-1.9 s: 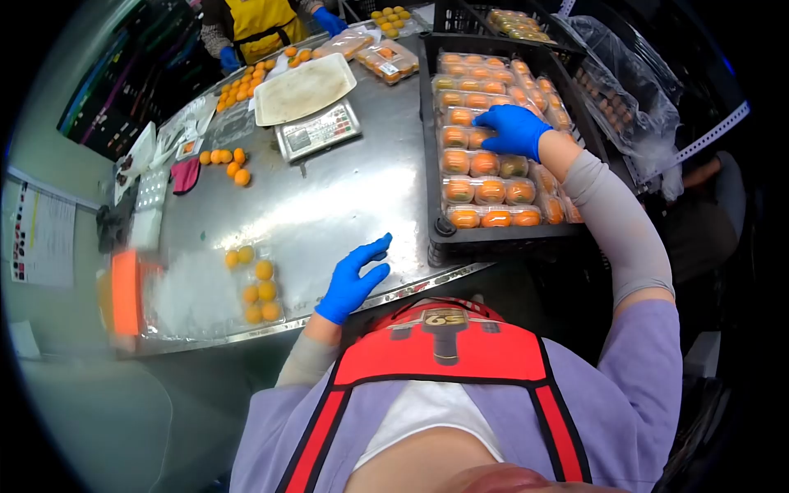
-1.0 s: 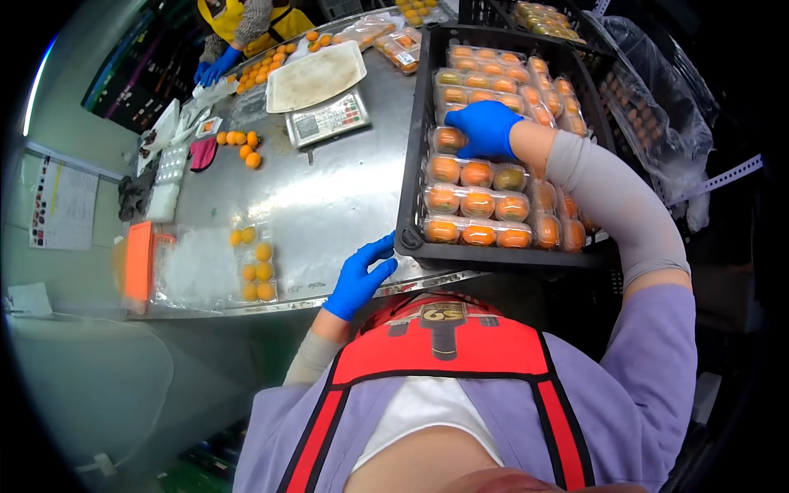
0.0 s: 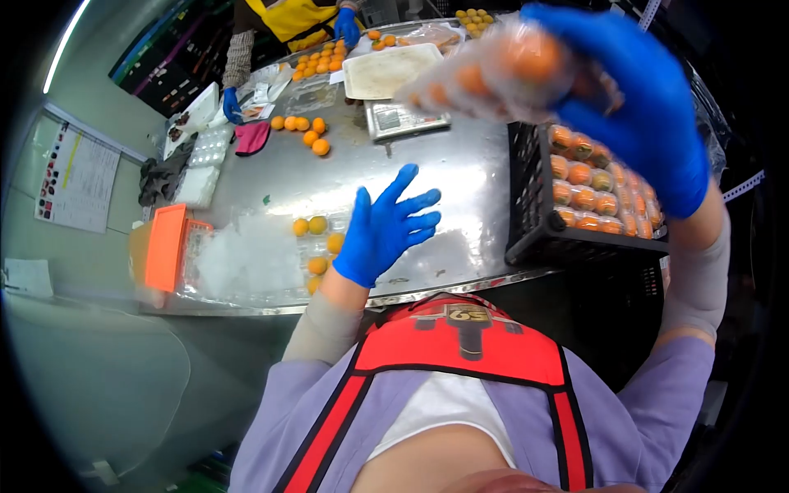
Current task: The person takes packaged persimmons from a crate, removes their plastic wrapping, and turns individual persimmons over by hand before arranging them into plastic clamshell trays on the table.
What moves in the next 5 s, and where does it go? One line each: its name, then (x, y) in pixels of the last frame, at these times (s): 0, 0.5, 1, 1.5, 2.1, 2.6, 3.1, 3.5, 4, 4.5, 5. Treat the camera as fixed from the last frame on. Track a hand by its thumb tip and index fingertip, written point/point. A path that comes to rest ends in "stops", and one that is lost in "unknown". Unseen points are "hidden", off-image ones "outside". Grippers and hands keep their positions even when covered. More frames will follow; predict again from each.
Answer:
clear clamshell of twelve persimmons: (505, 76) (387, 198) (381, 202) (397, 208) (398, 201) (397, 196) (397, 183) (390, 180) (412, 196) stops
white foam sheet: hidden (395, 197) (385, 206) (403, 214) (400, 203) (397, 196) (397, 182) (390, 180) (406, 186) (378, 179) (378, 179)
left hand: (359, 186)/(421, 177) (339, 196)/(352, 178) (355, 216)/(346, 192) (392, 215)/(369, 176) (421, 237)/(409, 193) (418, 227)/(408, 191) (405, 207)/(399, 174) (402, 199)/(402, 170) (375, 155)/(391, 131) (339, 150)/(336, 117) (314, 196)/(305, 172)
right hand: (559, 98)/(538, 27) (427, 239)/(411, 217) (440, 199)/(442, 188) (434, 220)/(430, 215) (423, 227)/(419, 232) (420, 222)/(418, 227) (409, 203)/(408, 207) (401, 195)/(401, 198) (429, 227)/(428, 231) (463, 84)/(460, 86) (487, 69)/(484, 72)

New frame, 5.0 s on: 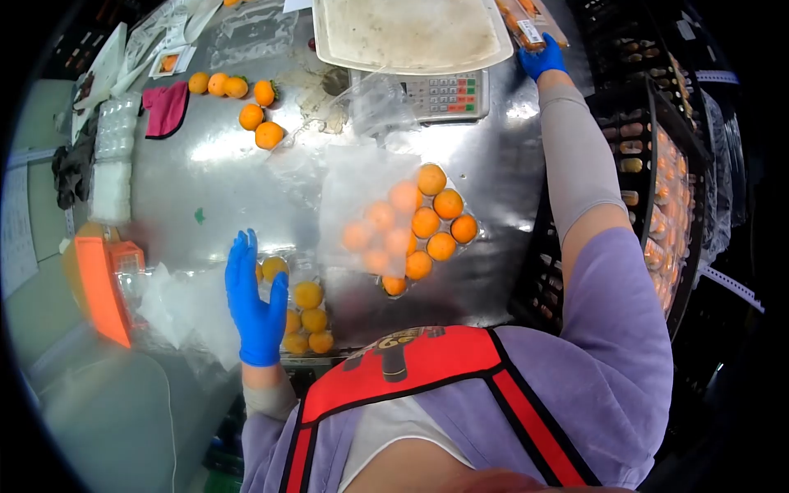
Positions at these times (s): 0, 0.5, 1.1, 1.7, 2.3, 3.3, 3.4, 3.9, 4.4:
labelled clamshell of persimmons: (530, 21) (534, 19) (651, 29) outside (679, 385) (636, 288) (639, 290) hidden hidden
left hand: (278, 276)/(254, 238) (290, 275)/(266, 237) (345, 370)/(320, 330) outside/(568, 446) (652, 382)/(684, 376) (650, 348)/(677, 331) (650, 349)/(675, 331) (601, 409)/(624, 405) (409, 291)/(389, 263)

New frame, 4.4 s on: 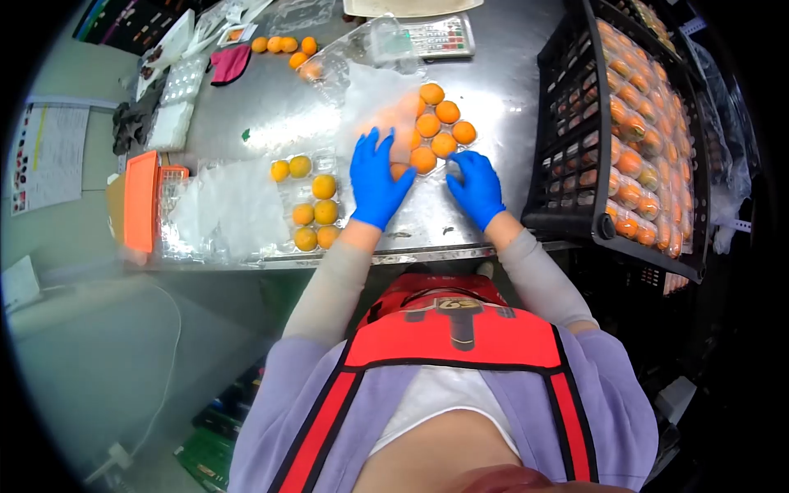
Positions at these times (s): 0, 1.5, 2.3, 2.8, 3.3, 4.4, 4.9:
clear clamshell of twelve persimmons: (422, 133) (415, 156) (424, 157) (428, 153) (427, 165) stops
white foam sheet: (380, 113) (402, 78) (389, 82) stops
left hand: (412, 170)/(390, 133) (363, 55)/(352, 47) (223, 192)/(193, 183) (275, 224)/(254, 201) (275, 217)/(258, 194) (181, 259)/(178, 263) (191, 242)/(199, 243)
right hand: (451, 176)/(452, 158) (478, 161)/(482, 151) (476, 169)/(473, 164) (475, 165)/(474, 157) (476, 184)/(475, 177) (480, 173)/(480, 169) (480, 177)/(480, 170)

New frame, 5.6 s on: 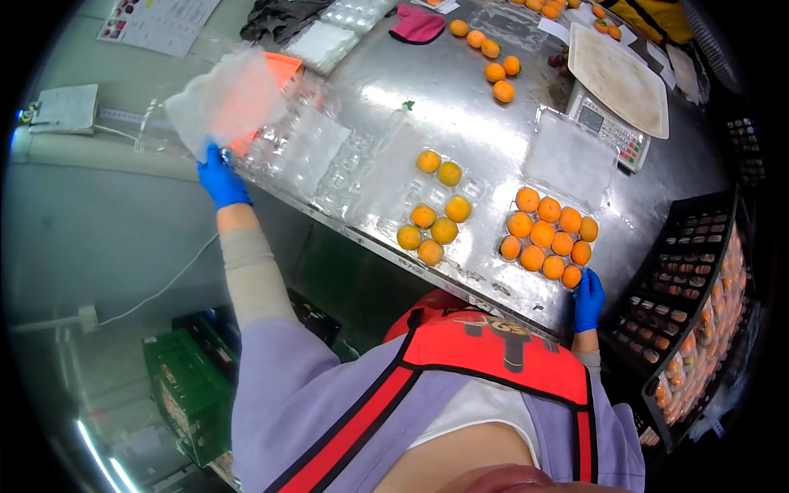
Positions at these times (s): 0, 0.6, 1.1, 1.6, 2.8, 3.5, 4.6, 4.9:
clear clamshell of twelve persimmons: (549, 237) (547, 237) (544, 242) (543, 244) (543, 238) (545, 238) (563, 249) (563, 249)
empty clear clamshell with white liner: (240, 108) (361, 25) (405, 82) (418, 73) stops
orange persimmon: (550, 210) (550, 210) (550, 210) (550, 210) (550, 210) (551, 208) (614, 266) (578, 259)
left hand: (212, 143)/(211, 137) (372, 44)/(380, 43) (401, 120)/(397, 108) (445, 90)/(454, 93) (487, 130)/(484, 103) (545, 218)/(558, 189) (603, 289)/(621, 231) (568, 287)/(588, 231)
right hand: (584, 275)/(583, 269) (582, 276)/(583, 270) (581, 279)/(582, 273) (580, 281)/(582, 274) (584, 280)/(582, 273) (578, 295)/(584, 283) (596, 292)/(601, 273) (594, 298)/(600, 273)

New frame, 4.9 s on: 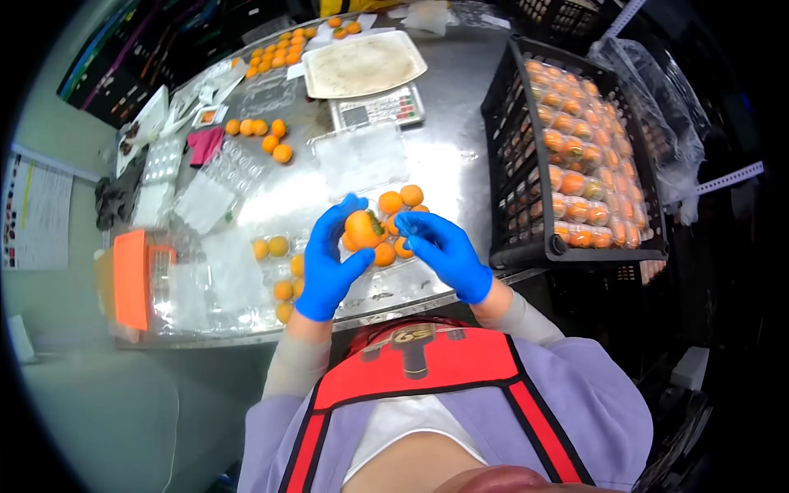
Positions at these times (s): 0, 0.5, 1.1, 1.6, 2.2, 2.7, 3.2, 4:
clear clamshell of twelve persimmons: (385, 227) (385, 227) (385, 227) (385, 227) (385, 227) (385, 227) (384, 228) (423, 222)
orange persimmon: (362, 229) (440, 216) (384, 153) (350, 207) (348, 244) (333, 270) (331, 272) (368, 253)
black crate of packaged persimmons: (577, 158) (570, 167) (514, 132) (530, 79) (536, 73) (552, 79) stops
left hand: (375, 255)/(352, 204) (441, 235)/(432, 189) (380, 160)/(368, 129) (349, 215)/(340, 191) (348, 251)/(334, 228) (331, 278)/(319, 255) (328, 279)/(314, 255) (370, 264)/(354, 233)
right hand: (413, 242)/(404, 221) (655, 255)/(656, 244) (604, 218)/(593, 208) (616, 105)/(626, 97) (546, 105)/(555, 84) (425, 229)/(422, 229) (421, 235)/(419, 236) (472, 229)/(475, 220)

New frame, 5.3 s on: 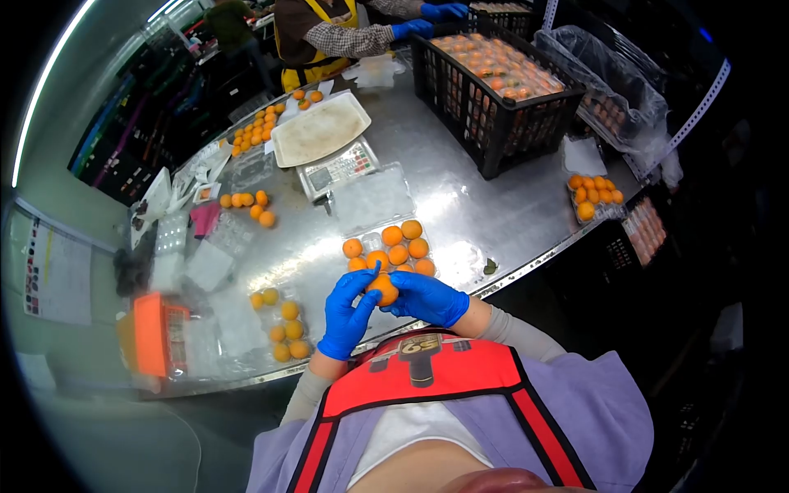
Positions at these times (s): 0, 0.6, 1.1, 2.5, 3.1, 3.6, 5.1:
orange persimmon: (382, 290) (364, 302) (380, 290) (529, 211) (528, 207) (503, 206) (500, 212)
partly filled clamshell of persimmons: (595, 196) (595, 196) (595, 196) (595, 196) (595, 196) (580, 205) (552, 220)
left hand: (375, 296)/(374, 275) (352, 302)/(354, 289) (356, 292)/(349, 270) (520, 211)/(519, 195) (539, 222)/(520, 190) (514, 214)/(488, 192) (511, 220)/(490, 198)
right hand: (396, 274)/(374, 281) (373, 291)/(356, 292) (394, 282)/(378, 280) (539, 204)/(524, 206) (559, 194)/(549, 190) (601, 168)/(604, 167) (590, 206)/(589, 201)

